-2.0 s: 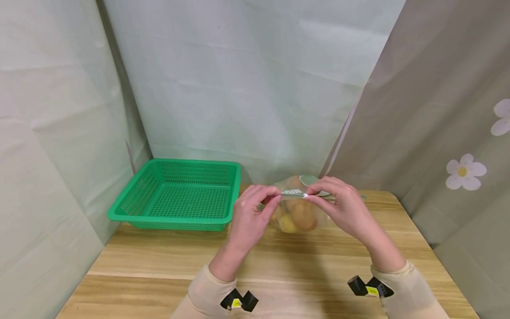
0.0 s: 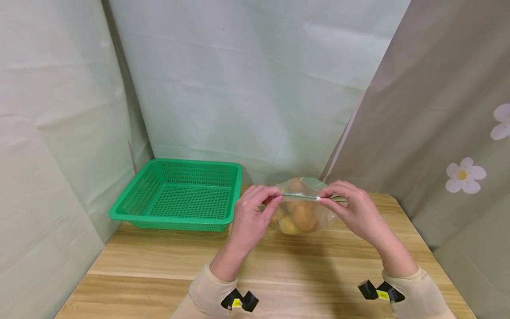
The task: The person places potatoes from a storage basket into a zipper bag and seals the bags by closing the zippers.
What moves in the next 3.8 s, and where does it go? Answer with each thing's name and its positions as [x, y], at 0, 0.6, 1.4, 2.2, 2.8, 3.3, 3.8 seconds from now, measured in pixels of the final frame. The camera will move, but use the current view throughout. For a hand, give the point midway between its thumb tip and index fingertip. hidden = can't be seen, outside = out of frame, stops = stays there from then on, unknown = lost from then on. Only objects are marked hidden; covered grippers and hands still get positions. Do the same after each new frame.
right hand: [312, 203] [316, 203] [321, 205] [326, 204] [329, 204] [332, 203] [335, 202]

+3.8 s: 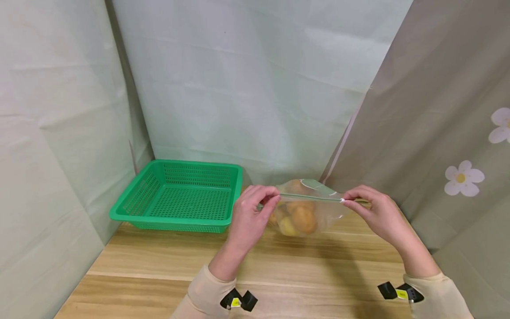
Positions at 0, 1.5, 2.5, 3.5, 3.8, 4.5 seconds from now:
clear zipper bag of potatoes with green cartoon print: [304, 209] [304, 209] [304, 209] [305, 210] [309, 212] [314, 217]
left hand: [271, 198] [269, 198] [269, 197] [275, 201] [285, 212] [277, 208]
right hand: [335, 204] [345, 203] [353, 203] [359, 204] stops

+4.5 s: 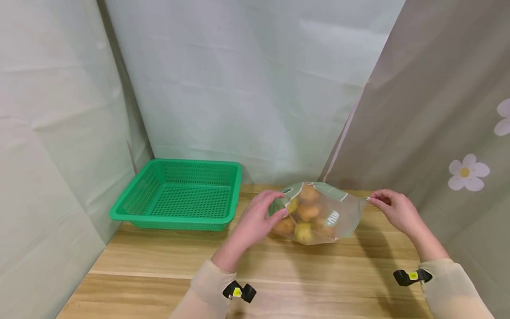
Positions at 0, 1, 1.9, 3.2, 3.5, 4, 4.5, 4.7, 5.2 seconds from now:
clear zipper bag of potatoes with green cartoon print: [314, 214] [326, 217] [327, 223] [333, 248] [331, 247] [325, 240] [313, 229] [312, 231] [316, 234]
left hand: [278, 205] [283, 219] [300, 199] [309, 230] [312, 223] [300, 217] [289, 219] [288, 223] [301, 235]
right hand: [361, 199] [358, 205] [323, 194] [320, 216] [328, 224] [325, 227] [305, 204] [316, 200] [314, 220]

